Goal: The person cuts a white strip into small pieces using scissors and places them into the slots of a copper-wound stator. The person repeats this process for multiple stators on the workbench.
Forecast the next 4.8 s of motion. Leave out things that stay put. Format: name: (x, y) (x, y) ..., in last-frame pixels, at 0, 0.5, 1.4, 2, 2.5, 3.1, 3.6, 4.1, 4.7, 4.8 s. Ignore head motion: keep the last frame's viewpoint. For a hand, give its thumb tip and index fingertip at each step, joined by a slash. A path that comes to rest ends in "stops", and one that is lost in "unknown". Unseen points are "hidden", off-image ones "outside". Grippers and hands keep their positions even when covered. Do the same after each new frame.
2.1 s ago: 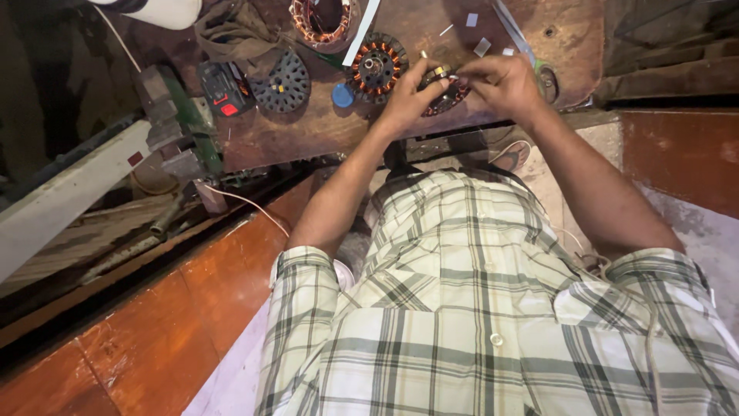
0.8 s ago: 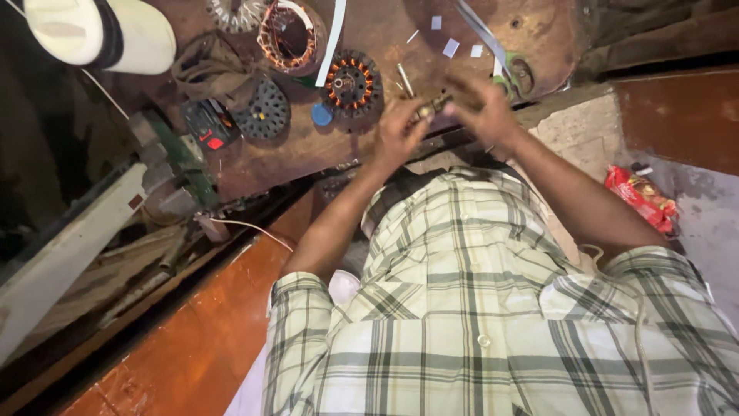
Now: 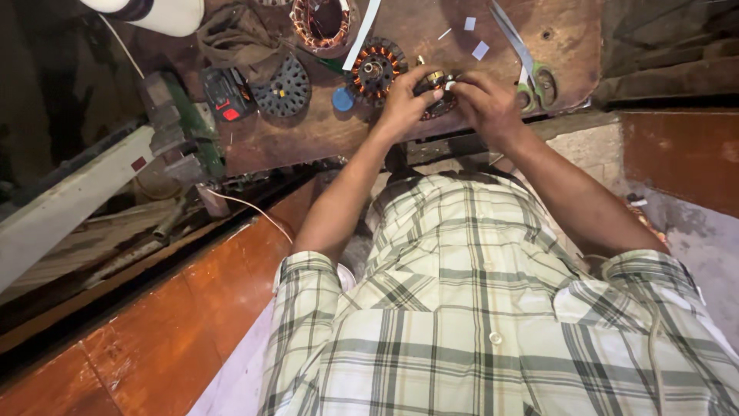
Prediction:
black copper-wound stator with shaft: (436, 95) (440, 97) (438, 93) (439, 94) (440, 89) (460, 121) (463, 118) (444, 97) (449, 94) (449, 94)
small white paper piece: (470, 23) (470, 23) (470, 23) (470, 23) (470, 23) (470, 23) (470, 23) (470, 23) (478, 97) (469, 86)
left hand: (442, 95)/(443, 74) (444, 90)/(441, 77) (446, 93)/(442, 73) (445, 89)/(443, 76) (445, 91)/(442, 77) (456, 141)/(457, 116) (459, 134)/(457, 110) (440, 101)/(433, 79) (457, 93)/(448, 69) (464, 87)/(457, 75)
right hand: (460, 96)/(457, 87) (462, 90)/(454, 81) (459, 91)/(458, 79) (467, 88)/(463, 82) (464, 89)/(455, 84) (478, 131)/(473, 107) (470, 129)/(469, 107) (470, 63)/(475, 40) (484, 108)/(481, 99) (484, 98)/(482, 87)

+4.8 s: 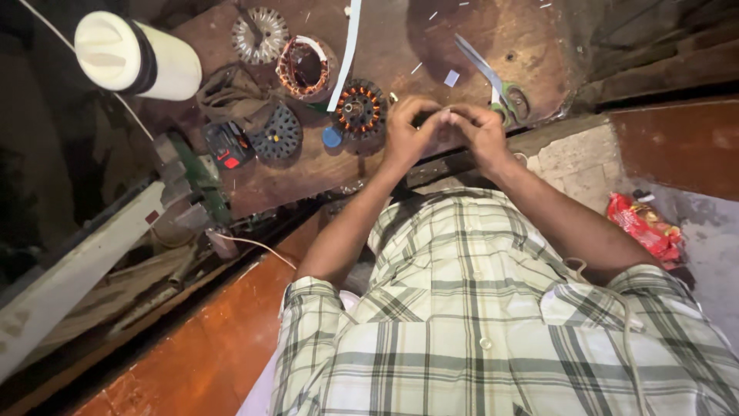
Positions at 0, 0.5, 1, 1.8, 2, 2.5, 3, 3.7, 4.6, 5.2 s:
green-handled scissors: (497, 84) (494, 83) (443, 129) (494, 78) stops
small white paper piece: (446, 114) (422, 95) (427, 98) (435, 104) (437, 109) (435, 104) (426, 111) (412, 122) (411, 121) hidden
left hand: (442, 116)/(434, 106) (418, 97)/(416, 86) (421, 100)/(419, 91) (426, 105)/(425, 91) (429, 109)/(425, 92) (430, 106)/(421, 85) (432, 115)/(408, 91) (424, 123)/(417, 101) (426, 121)/(423, 104) (426, 120)/(421, 107)
right hand: (464, 122)/(462, 113) (494, 116)/(498, 78) (438, 167)/(445, 111) (450, 102)/(444, 95) (442, 104)/(435, 101) (441, 101)/(437, 95) (448, 107)/(445, 95) (434, 118)/(431, 113) (441, 115)/(434, 114) (441, 122)/(431, 114)

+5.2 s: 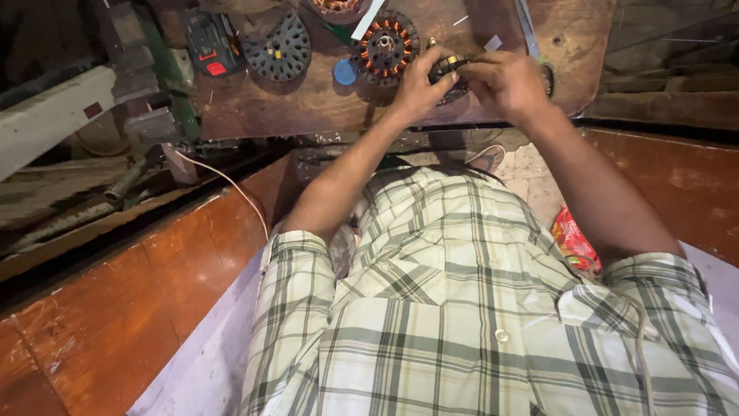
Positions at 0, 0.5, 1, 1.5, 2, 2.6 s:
black copper-wound stator with shaft: (450, 79) (455, 77) (457, 97) (453, 68) stops
green-handled scissors: (533, 51) (533, 51) (533, 51) (535, 42) (528, 53) (515, 126)
long white strip: (368, 17) (368, 17) (368, 17) (368, 17) outside (385, 98)
left hand: (454, 77)/(452, 61) (458, 82)/(457, 65) (457, 103)/(464, 80) (344, 8)/(334, 21) (359, 26)/(364, 13) (516, 64)/(522, 54)
right hand: (473, 83)/(465, 72) (470, 81)/(482, 48) (474, 102)/(471, 79) (521, 69)/(529, 51) (517, 94)/(543, 55) (496, 149)/(513, 116)

